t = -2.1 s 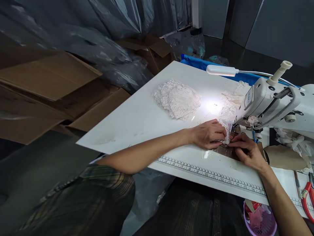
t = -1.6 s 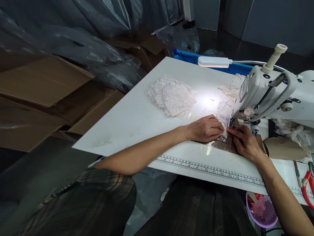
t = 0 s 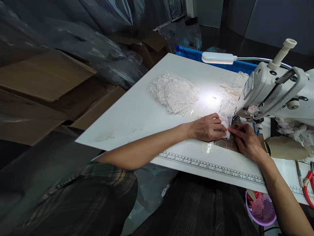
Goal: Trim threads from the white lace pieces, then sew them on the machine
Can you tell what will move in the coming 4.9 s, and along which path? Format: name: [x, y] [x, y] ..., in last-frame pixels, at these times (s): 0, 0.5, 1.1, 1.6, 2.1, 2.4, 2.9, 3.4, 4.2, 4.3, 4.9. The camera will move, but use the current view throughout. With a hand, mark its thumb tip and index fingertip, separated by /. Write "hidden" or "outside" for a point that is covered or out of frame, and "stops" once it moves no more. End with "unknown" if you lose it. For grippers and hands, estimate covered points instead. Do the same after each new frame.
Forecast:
left hand: [223, 136]/[223, 137] [224, 136]/[223, 137] [222, 135]/[223, 129] [222, 134]/[222, 129] [223, 135]/[225, 128] [225, 136]/[225, 128] [227, 129]/[229, 125] [227, 127]/[231, 126] stops
right hand: [236, 135]/[226, 130] [236, 139]/[224, 136] [235, 140]/[224, 136] [235, 140]/[224, 136] [235, 140]/[224, 136] [235, 140]/[224, 136] [235, 139]/[225, 134] stops

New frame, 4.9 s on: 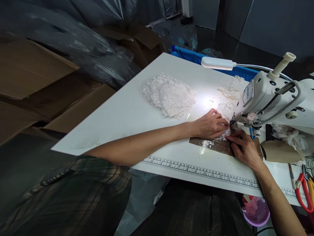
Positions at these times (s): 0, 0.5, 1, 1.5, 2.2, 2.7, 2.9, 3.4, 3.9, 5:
white lace piece: [225, 113] [225, 112] [225, 112] [225, 111] [224, 110] [224, 110] [224, 109] [225, 111] [225, 110] [224, 106]
blue thread snips: [252, 132] [252, 132] [252, 132] [252, 132] hidden hidden hidden hidden hidden [233, 125]
left hand: [224, 131]/[227, 130] [224, 131]/[226, 130] [225, 133]/[224, 133] [225, 131]/[225, 130] [228, 127]/[226, 124] [227, 126]/[226, 129] [227, 123]/[227, 126] [226, 130]/[224, 132] [225, 127]/[227, 132] [228, 125]/[228, 117]
right hand: [233, 141]/[223, 137] [233, 141]/[223, 137] [233, 141]/[223, 137] [233, 140]/[224, 135] [239, 136]/[232, 127] [236, 137]/[231, 133] [232, 138]/[226, 130] [247, 133]/[239, 131] [255, 129]/[253, 132] [229, 124]/[234, 126]

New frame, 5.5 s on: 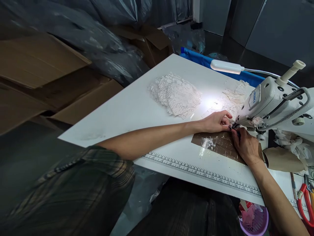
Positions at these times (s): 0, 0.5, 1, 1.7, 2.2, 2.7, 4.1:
blue thread snips: [236, 130] [236, 129] [246, 133] [262, 141] [262, 141] [262, 141] hidden
left hand: [231, 130]/[232, 120] [231, 129]/[232, 120] [229, 132]/[224, 131] [229, 130]/[228, 133] [229, 131]/[227, 134] [226, 135]/[226, 137] [225, 137]/[230, 130]
right hand: [232, 129]/[236, 131] [232, 127]/[234, 131] [247, 137]/[249, 137] [236, 143]/[229, 137] [241, 140]/[234, 134] [236, 143]/[229, 134] unknown

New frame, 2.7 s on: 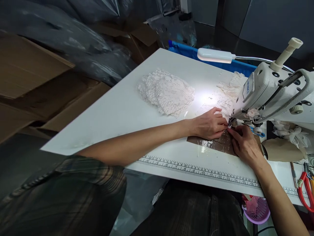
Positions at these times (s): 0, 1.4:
left hand: [223, 131]/[223, 133] [222, 133]/[227, 125]

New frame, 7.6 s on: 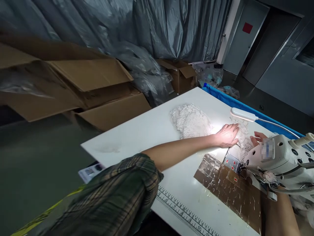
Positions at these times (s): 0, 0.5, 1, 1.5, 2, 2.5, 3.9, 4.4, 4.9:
white lace piece: hidden hidden [197, 129] [225, 188] [239, 223] [227, 179] [221, 175] stops
left hand: [238, 139]/[239, 129] [224, 147]/[222, 149] [199, 126]/[199, 127] [235, 182]/[236, 174] [244, 213]/[236, 203] [237, 163]/[235, 159] [231, 184]/[233, 185] [233, 186]/[232, 187] [232, 187]/[229, 188]

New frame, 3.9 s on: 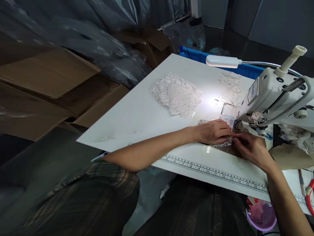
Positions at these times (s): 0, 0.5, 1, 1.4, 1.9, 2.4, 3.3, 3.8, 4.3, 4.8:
white lace piece: [217, 134] [217, 134] [217, 133] [218, 133] [218, 133] [219, 130] [222, 130] [224, 125] stops
left hand: [227, 138]/[229, 139] [229, 138]/[229, 140] [228, 140]/[227, 141] [228, 139]/[227, 140] [229, 140]/[228, 140] [228, 138]/[228, 132] [229, 133]/[232, 131] stops
right hand: [235, 139]/[230, 137] [240, 137]/[234, 132] [239, 139]/[233, 130] [244, 137]/[238, 131] [238, 145]/[228, 139] [237, 145]/[228, 138] [237, 144]/[229, 138] [237, 143]/[229, 135] stops

